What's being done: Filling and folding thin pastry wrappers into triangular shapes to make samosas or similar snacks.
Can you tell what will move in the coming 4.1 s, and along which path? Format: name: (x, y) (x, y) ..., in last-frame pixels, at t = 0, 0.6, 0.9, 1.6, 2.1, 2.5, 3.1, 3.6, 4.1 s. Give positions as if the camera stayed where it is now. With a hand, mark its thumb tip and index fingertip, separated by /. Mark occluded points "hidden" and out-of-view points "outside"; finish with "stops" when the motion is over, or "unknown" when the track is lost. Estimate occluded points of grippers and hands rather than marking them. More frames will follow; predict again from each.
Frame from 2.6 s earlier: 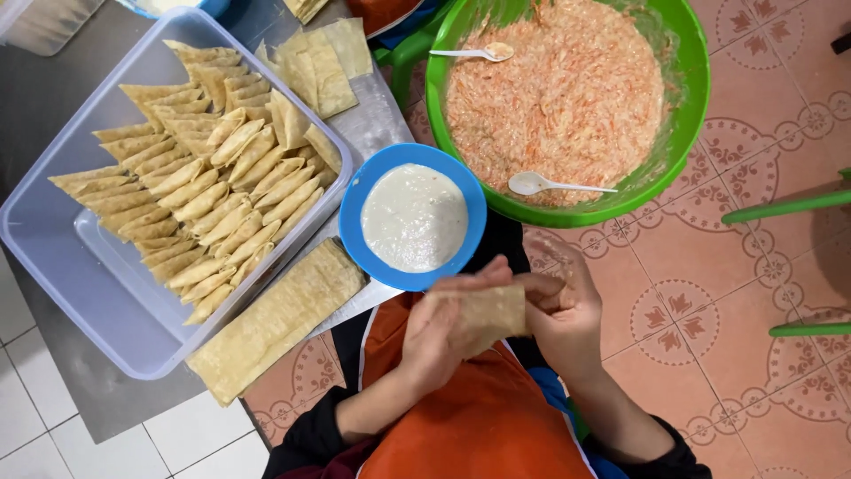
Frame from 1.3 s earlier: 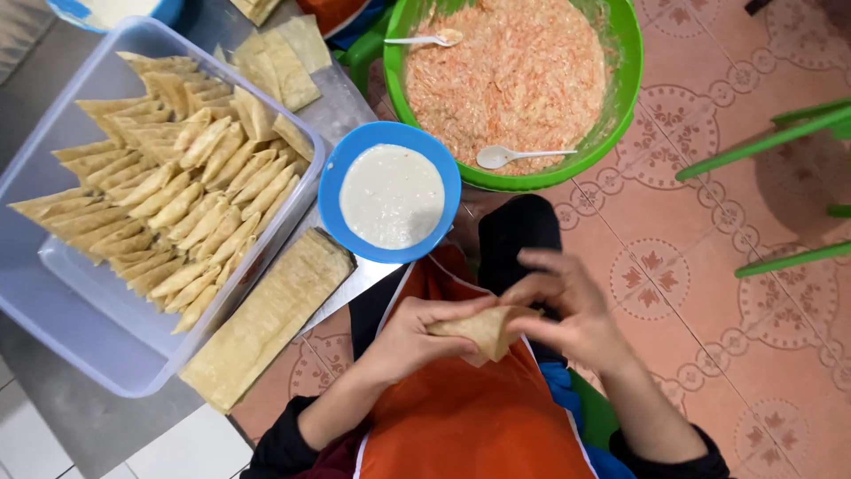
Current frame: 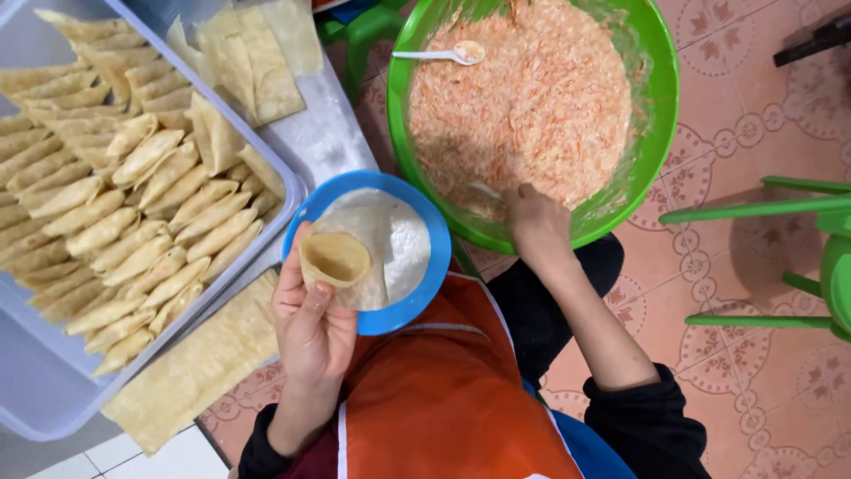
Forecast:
thin pastry wrapper: (340, 261) (344, 240) (332, 241) (342, 241) (441, 238) (474, 247) (497, 283) (488, 306) (434, 289)
white plastic spoon: (495, 194) (488, 213) (494, 221) (476, 212) (494, 225) (515, 257) (518, 224) stops
left hand: (323, 280)/(301, 228) (321, 267)/(294, 217) (309, 274)/(280, 226) (323, 270)/(296, 224) (433, 262)/(421, 202) (452, 271)/(452, 213) (472, 302)/(474, 221) (462, 335)/(475, 270) (427, 299)/(432, 258)
right hand: (514, 213)/(511, 208) (508, 217)/(509, 218) (509, 236)/(515, 236) (496, 221)/(490, 213) (539, 258)/(532, 244) (581, 278)/(549, 269) (565, 318)/(589, 287) (515, 358)/(495, 326) (486, 366)/(467, 332)

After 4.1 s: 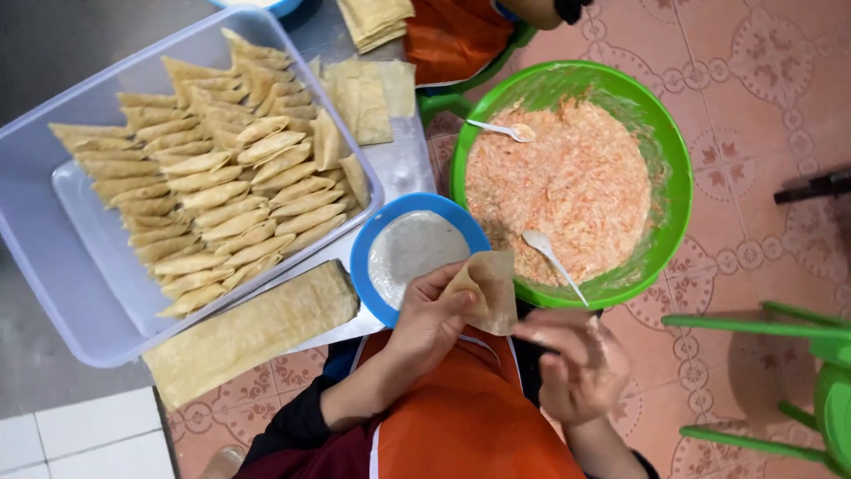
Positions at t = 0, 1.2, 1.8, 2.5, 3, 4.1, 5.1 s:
thin pastry wrapper: (484, 291) (488, 336) (465, 332) (384, 281) (418, 320) (447, 294) (431, 284)
left hand: (479, 297)/(486, 266) (495, 325)/(508, 250) (463, 277)/(477, 304) (380, 280)/(388, 291) (404, 320)/(418, 317) (430, 275)/(460, 272) (408, 286)/(431, 267)
right hand: (533, 348)/(514, 325) (516, 299)/(567, 243) (488, 347)/(483, 325) (442, 267)/(415, 278) (476, 287)/(484, 245) (524, 297)/(508, 290) (471, 290)/(504, 271)

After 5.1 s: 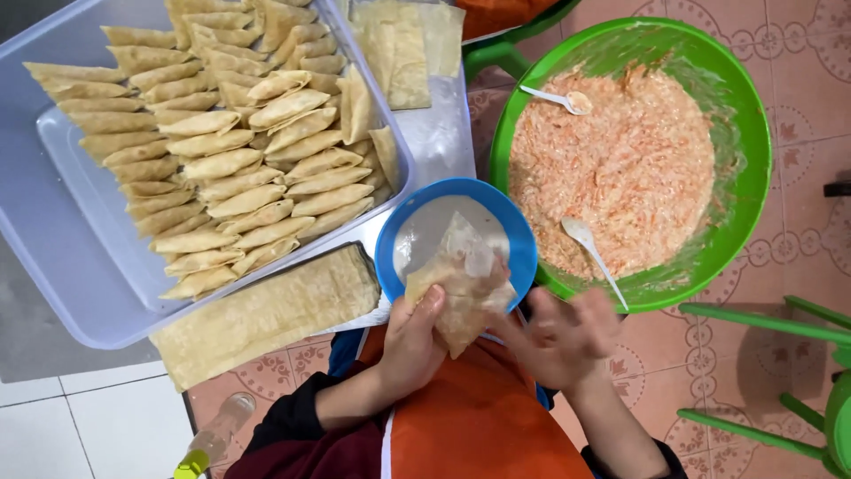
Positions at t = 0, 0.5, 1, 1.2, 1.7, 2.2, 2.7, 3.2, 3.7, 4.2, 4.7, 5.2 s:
thin pastry wrapper: (460, 286) (477, 284) (528, 333) (504, 314) (513, 306) (526, 287) (508, 281) (502, 293) (482, 282) (505, 329) (508, 342) (514, 341)
left hand: (435, 288)/(461, 264) (451, 303)/(475, 297) (486, 348)/(523, 316) (476, 294)/(495, 322) (499, 292)/(502, 308) (520, 335)/(521, 304) (513, 299)/(515, 264) (504, 303)/(509, 271) (481, 288)/(488, 246) (511, 335)/(524, 286) (520, 336)/(545, 287) (535, 348)/(554, 276)
right hand: (505, 294)/(549, 281) (491, 315)/(528, 266) (534, 339)/(530, 327) (540, 324)/(599, 266) (547, 316)/(594, 263) (564, 300)/(627, 265) (546, 302)/(577, 269) (547, 282)/(530, 260) (562, 315)/(522, 303) (519, 314)/(534, 266) (509, 330)/(542, 274) (524, 325)/(559, 274)

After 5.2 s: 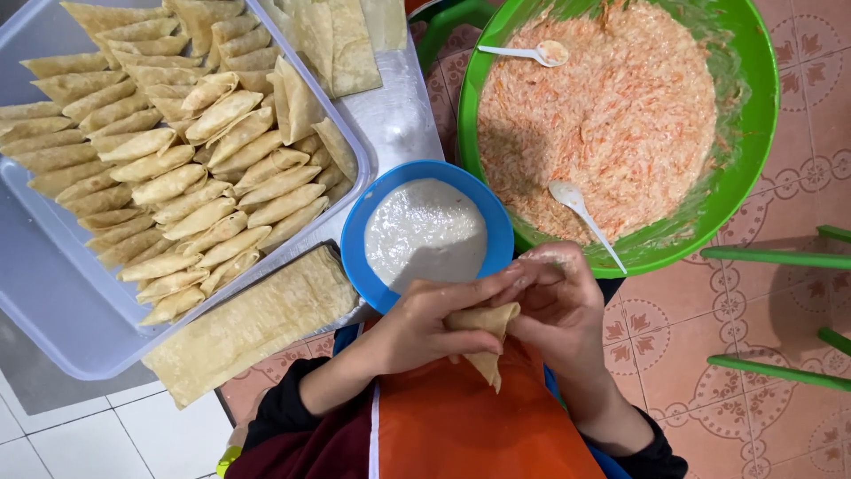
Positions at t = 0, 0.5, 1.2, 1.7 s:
thin pastry wrapper: (484, 335) (479, 304) (496, 297) (487, 300)
left hand: (503, 342)/(516, 264) (496, 310)/(502, 257) (490, 298)/(491, 281) (471, 280)/(488, 279)
right hand: (497, 316)/(529, 257) (491, 321)/(500, 254) (514, 311)/(547, 283) (522, 300)/(547, 271)

